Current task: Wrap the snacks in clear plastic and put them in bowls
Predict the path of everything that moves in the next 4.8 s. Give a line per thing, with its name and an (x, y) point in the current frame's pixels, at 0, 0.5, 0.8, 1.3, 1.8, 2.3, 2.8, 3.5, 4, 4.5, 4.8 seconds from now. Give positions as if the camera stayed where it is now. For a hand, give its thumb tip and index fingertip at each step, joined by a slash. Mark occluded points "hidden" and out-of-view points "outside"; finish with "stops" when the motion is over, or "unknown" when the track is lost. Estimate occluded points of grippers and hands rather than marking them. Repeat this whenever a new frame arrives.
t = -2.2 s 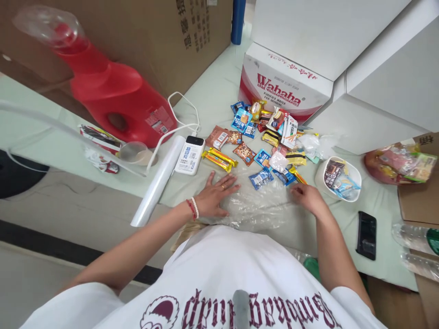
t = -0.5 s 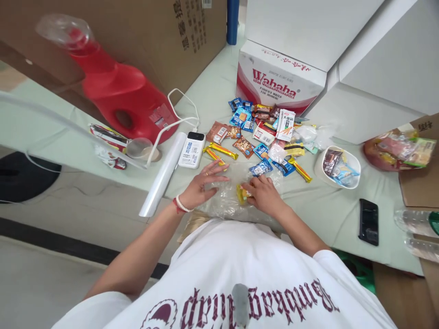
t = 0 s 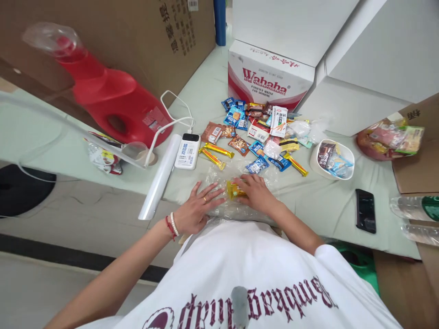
yellow snack packet: (235, 190) (243, 187) (243, 187) (236, 186) (247, 187) (244, 182) hidden hidden (340, 147) stops
clear plastic wrap sheet: (237, 196) (243, 189) (244, 184) (241, 187) (248, 188) (244, 181) hidden hidden (340, 147) stops
clear plastic wrap sheet: (272, 149) (272, 149) (272, 149) (272, 149) (272, 149) (272, 149) (272, 149) (272, 149) (272, 155) (257, 178) (256, 170)
left hand: (204, 216)/(227, 200) (217, 188)/(216, 194) (222, 179)/(217, 166) (220, 180)/(219, 179) (246, 186)/(246, 187) (245, 185)/(242, 183) (250, 181)/(247, 180) (222, 187)/(217, 187) (228, 175)/(227, 180) (256, 164)/(253, 174) (256, 168)/(255, 173)
right hand: (240, 198)/(236, 179) (269, 197)/(266, 201) (260, 168)/(257, 160) (247, 196)/(236, 195) (255, 192)/(251, 186) (249, 193)/(243, 184) unknown

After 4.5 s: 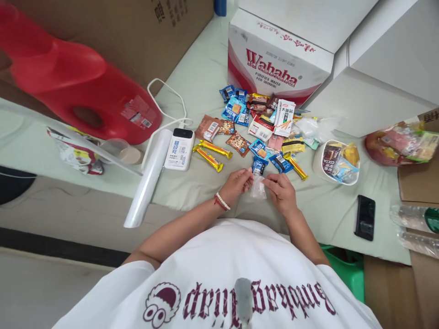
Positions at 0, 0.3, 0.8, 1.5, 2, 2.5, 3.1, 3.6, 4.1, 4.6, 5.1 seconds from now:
clear plastic wrap sheet: (257, 186) (257, 178) (265, 185) (254, 191) (253, 180) (254, 184) (239, 176) (243, 172) (234, 176) (244, 176) (236, 196)
left hand: (257, 172)/(253, 181) (257, 176)/(255, 179) (235, 173)/(234, 175) (251, 176)/(245, 182) (238, 177)/(233, 180) (255, 189)/(249, 179) (228, 165)/(227, 167) (235, 178)/(228, 179) (219, 174)/(219, 174) (224, 164)/(219, 167) (204, 172)/(199, 169)
right hand: (267, 184)/(259, 182) (263, 179)/(261, 173) (284, 179)/(284, 180) (266, 200)/(261, 191) (275, 173)/(275, 175) (274, 168)/(271, 171) (249, 182)/(251, 176) (261, 168)/(263, 169) (256, 174)/(258, 165) (269, 176)/(270, 171) (274, 177)/(275, 178)

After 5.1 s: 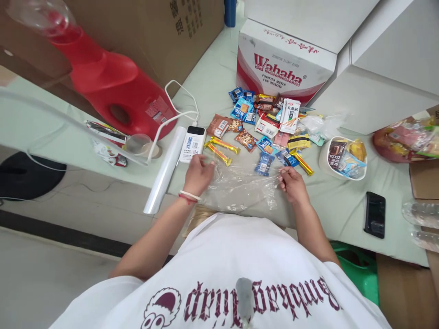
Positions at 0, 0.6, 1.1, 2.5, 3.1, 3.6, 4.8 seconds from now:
clear plastic wrap sheet: (244, 187) (258, 192) (245, 194) (243, 189) (252, 192) (261, 194) (254, 188)
blue snack packet: (264, 164) (264, 164) (264, 166) (277, 170) (285, 177) (305, 178) (255, 190)
blue snack packet: (287, 158) (287, 158) hidden (294, 154) (288, 172) (309, 174) (256, 186)
left hand: (214, 164)/(209, 162) (227, 204)/(230, 180) (221, 204)/(224, 186) (215, 203)/(220, 190) (223, 201)/(229, 189) (228, 196)/(234, 183) (226, 188)/(224, 193)
right hand: (279, 169)/(281, 172) (290, 167)/(289, 171) (261, 163)/(269, 163) (293, 156)/(300, 153) (279, 179)/(288, 166) (298, 175)/(308, 167) (277, 201)/(274, 201)

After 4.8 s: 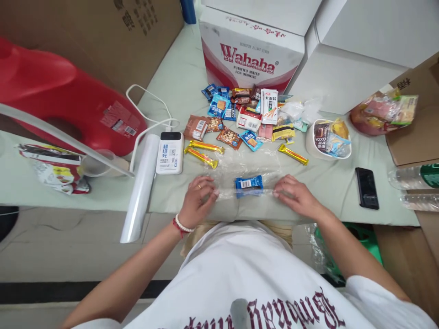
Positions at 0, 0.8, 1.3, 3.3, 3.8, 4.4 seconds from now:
yellow snack packet: (340, 129) (340, 129) (340, 129) hidden (340, 120) (334, 110)
clear plastic wrap sheet: (247, 186) (239, 182) (247, 182) (334, 137) (340, 128) (351, 114)
blue snack packet: (249, 187) (244, 186) (247, 188) (333, 138) (339, 128) (349, 116)
blue snack packet: (249, 183) (245, 179) (250, 178) (335, 134) (342, 127) (353, 112)
white bowl: (331, 140) (331, 140) (331, 140) (331, 140) (330, 133) (339, 119)
left hand: (217, 192)/(216, 198) (217, 178)/(215, 180) (216, 178)/(215, 180) (240, 183)/(236, 183) (228, 187)/(226, 190) (228, 186)/(228, 187)
right hand: (274, 194)/(271, 195) (251, 181)/(249, 184) (246, 159)/(244, 159) (353, 127)/(350, 127) (314, 140)/(330, 125) (354, 136)/(347, 122)

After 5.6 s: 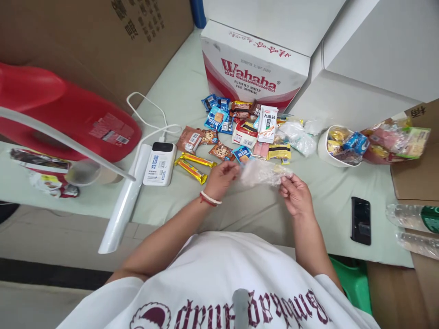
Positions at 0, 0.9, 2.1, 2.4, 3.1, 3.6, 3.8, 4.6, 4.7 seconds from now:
clear plastic wrap sheet: (264, 173) (259, 183) (244, 202) (244, 189) (249, 199) (245, 196) (246, 206) (238, 188) (240, 186)
white snack packet: (268, 124) (268, 124) (268, 124) (268, 124) (268, 123) (272, 128) (236, 189) (239, 191) (239, 191)
left hand: (243, 167)/(238, 171) (246, 163)/(241, 170) (209, 167)/(206, 173) (209, 171)/(202, 164) (217, 206)/(224, 190) (221, 211)/(223, 187) (219, 211)/(219, 184) (205, 190)/(204, 195) (206, 185)/(204, 186)
right hand: (278, 179)/(280, 179) (284, 169)/(282, 160) (285, 181)/(288, 183) (278, 165)/(281, 165) (265, 124)/(277, 123) (268, 145)/(272, 124) (247, 193)/(233, 179) (264, 182)/(262, 184) (260, 168)/(258, 167)

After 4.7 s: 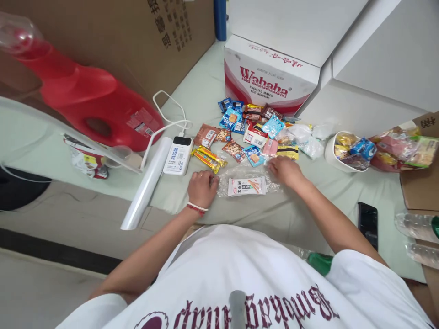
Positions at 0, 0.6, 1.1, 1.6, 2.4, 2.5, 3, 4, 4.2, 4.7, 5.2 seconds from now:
clear plastic wrap sheet: (248, 182) (237, 181) (231, 186) (252, 188) (236, 186) (238, 186) (273, 201) (342, 135) stops
white snack packet: (247, 186) (247, 186) (241, 186) (249, 187) (240, 186) (240, 187) (272, 202) (342, 136) stops
clear plastic wrap sheet: (313, 148) (313, 148) (313, 148) (313, 148) (313, 148) (313, 148) (313, 148) (313, 148) (313, 148) (276, 170) (265, 177)
left hand: (217, 178)/(214, 180) (221, 177)/(218, 179) (216, 178)/(218, 180) (246, 186)/(251, 181) (237, 181)/(233, 177) (240, 183)/(238, 180) (276, 223)/(286, 200) (224, 192)/(228, 191) (224, 191)/(228, 191) (249, 186)/(248, 186) (250, 181)/(254, 184)
right hand: (268, 166)/(266, 165) (246, 166)/(244, 167) (246, 201)/(235, 197) (272, 189)/(273, 185) (249, 180)/(245, 181) (251, 181)/(247, 180) (272, 207)/(271, 197) (354, 144)/(352, 142) (333, 147)/(330, 139) (280, 174)/(281, 173) (262, 177)/(260, 178)

